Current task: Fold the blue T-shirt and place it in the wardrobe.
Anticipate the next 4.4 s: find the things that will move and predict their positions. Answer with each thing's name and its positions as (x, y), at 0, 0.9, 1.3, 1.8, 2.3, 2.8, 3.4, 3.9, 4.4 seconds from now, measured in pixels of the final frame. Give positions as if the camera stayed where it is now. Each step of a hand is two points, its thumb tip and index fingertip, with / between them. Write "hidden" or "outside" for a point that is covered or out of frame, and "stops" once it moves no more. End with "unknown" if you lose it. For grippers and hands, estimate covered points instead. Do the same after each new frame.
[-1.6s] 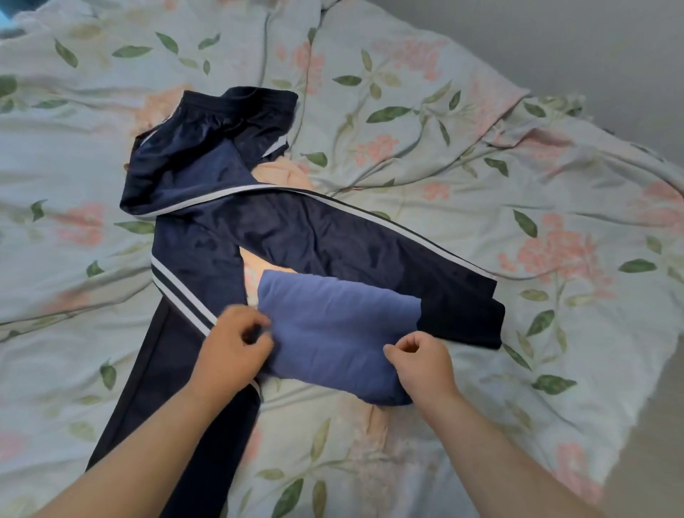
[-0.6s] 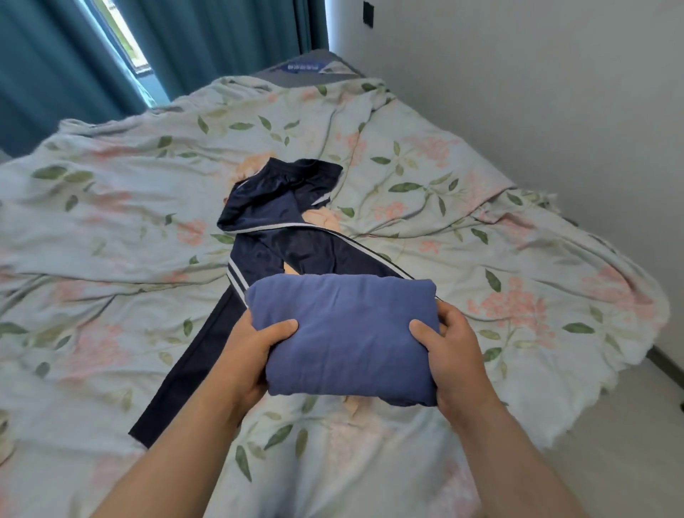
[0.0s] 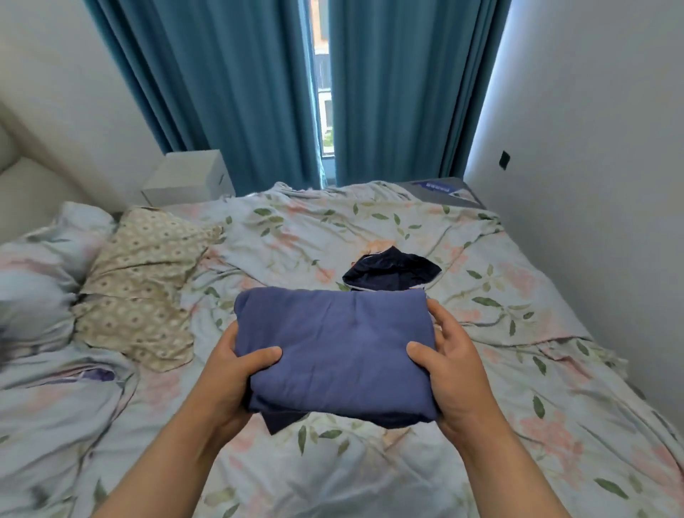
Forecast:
folded blue T-shirt: (340, 354) outside outside hidden hidden hidden hidden hidden hidden
left hand: (284, 359)/(273, 316) outside unknown
right hand: (408, 347)/(416, 297) outside outside unknown

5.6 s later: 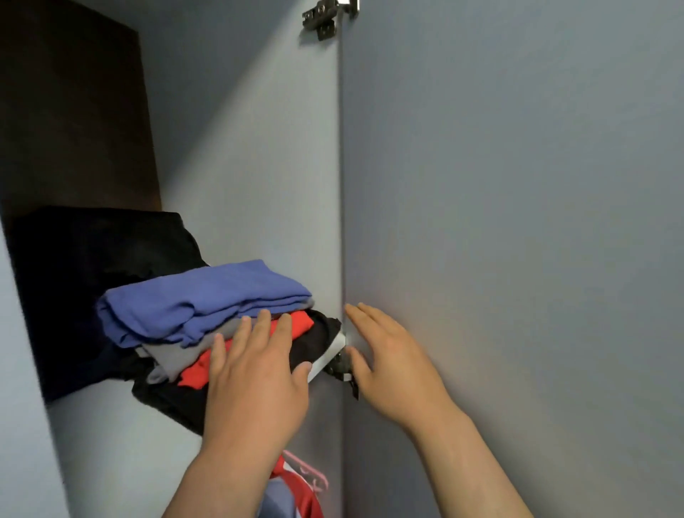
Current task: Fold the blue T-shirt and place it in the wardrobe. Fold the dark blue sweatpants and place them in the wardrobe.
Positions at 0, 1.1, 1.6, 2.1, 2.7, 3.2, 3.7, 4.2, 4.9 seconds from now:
left hand: (310, 367)/(286, 314) outside outside unknown
right hand: (353, 348)/(348, 305) outside unknown

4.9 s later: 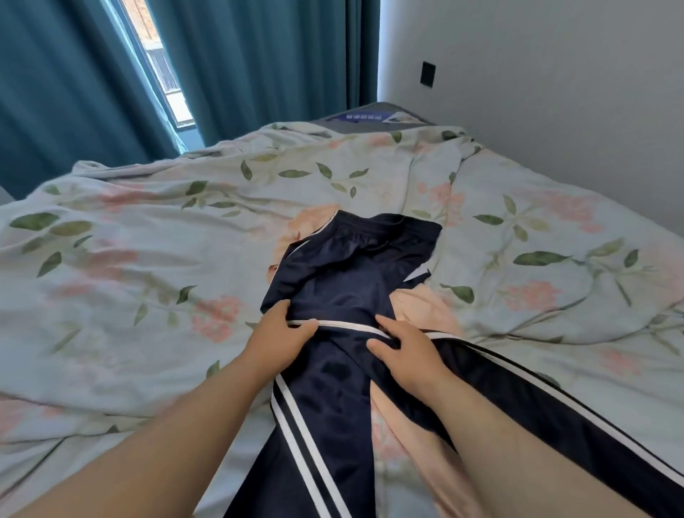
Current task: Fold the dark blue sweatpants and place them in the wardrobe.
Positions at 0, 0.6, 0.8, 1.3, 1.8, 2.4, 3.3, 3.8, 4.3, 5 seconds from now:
dark blue sweatpants with white stripes: (337, 347) (342, 381) (344, 464) outside hidden hidden hidden hidden hidden hidden
left hand: (317, 317)/(295, 301) (299, 306)/(290, 316) (313, 397)/(298, 393) outside unknown
right hand: (366, 341)/(374, 315) (369, 380)/(394, 407) (375, 477)/(410, 513) outside unknown

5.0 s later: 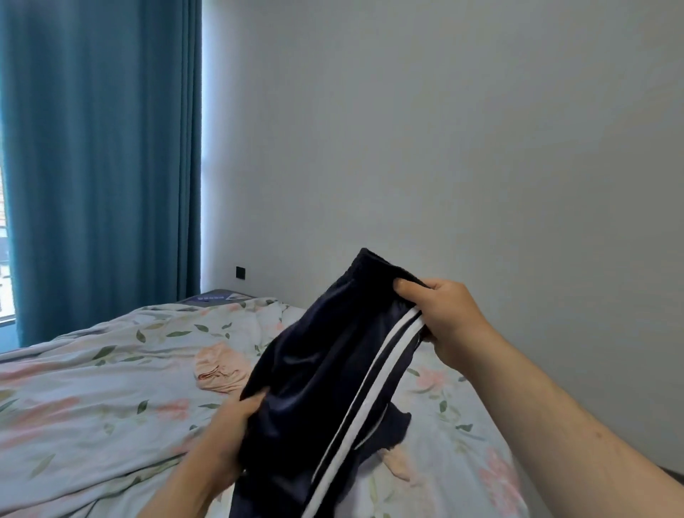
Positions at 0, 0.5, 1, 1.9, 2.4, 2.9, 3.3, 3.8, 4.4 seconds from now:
dark blue sweatpants with white stripes: (321, 401) (298, 438) (372, 513) (372, 517) (372, 507) (352, 511) outside outside (323, 511)
left hand: (281, 396)/(292, 387) (296, 370)/(285, 375) (374, 454)/(362, 463) outside/(249, 516) (248, 479)/(238, 491) outside outside outside (189, 493)/(175, 493)
right hand: (393, 284)/(394, 299) (414, 401)/(407, 406) (474, 476)/(475, 488) outside (335, 507)/(327, 505) (281, 507)/(266, 480) (284, 509)/(273, 504) outside outside

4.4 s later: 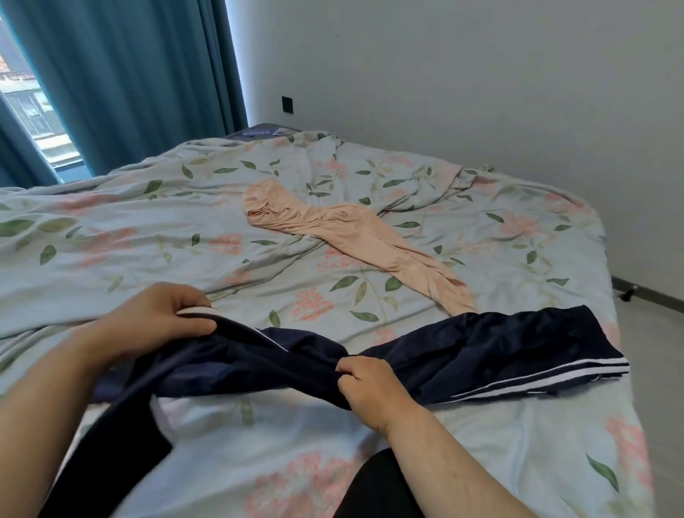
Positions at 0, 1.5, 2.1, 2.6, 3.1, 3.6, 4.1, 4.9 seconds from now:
dark blue sweatpants with white stripes: (385, 361) (337, 375) (318, 386) (331, 401) (361, 383) (354, 369) (349, 372) (333, 391)
left hand: (221, 334)/(209, 330) (156, 369)/(138, 363) (48, 395)/(38, 384) (29, 493)/(2, 463) (287, 349)/(288, 339) (262, 322)/(250, 331) (246, 339)/(237, 343) (157, 373)/(151, 377)
right hand: (345, 376)/(352, 386) (347, 361)/(340, 347) (338, 371)/(337, 378) (340, 380)/(340, 387) (376, 361)/(366, 355) (362, 348)/(357, 331) (363, 383)/(369, 388) (336, 351)/(348, 353)

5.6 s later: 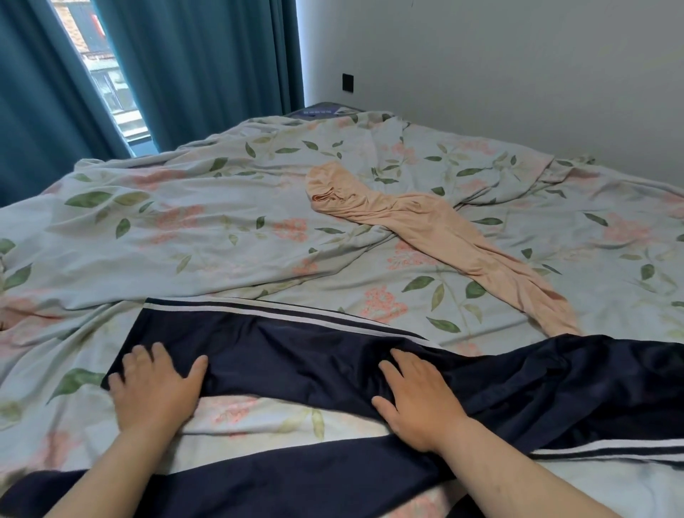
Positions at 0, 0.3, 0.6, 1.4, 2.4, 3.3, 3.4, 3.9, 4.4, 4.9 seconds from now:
dark blue sweatpants with white stripes: (390, 393) (383, 409) (406, 404) (408, 421) (380, 384) (383, 385) (382, 386) (440, 399) (516, 393) (548, 384)
left hand: (199, 356)/(151, 348) (209, 409)/(188, 372) outside/(205, 469) (187, 478)/(174, 494) (175, 307)/(178, 309) (189, 310)/(159, 317) (173, 326)/(154, 335) (230, 328)/(234, 327) (446, 410)/(478, 375) (592, 413)/(575, 357)
right hand: (376, 398)/(380, 361) (375, 411)/(383, 393) (370, 490)/(364, 448) (413, 422)/(417, 430) (410, 326)/(416, 334) (399, 346)/(410, 334) (398, 345)/(409, 330) (331, 364)/(328, 369) (486, 384)/(476, 373) outside/(677, 358)

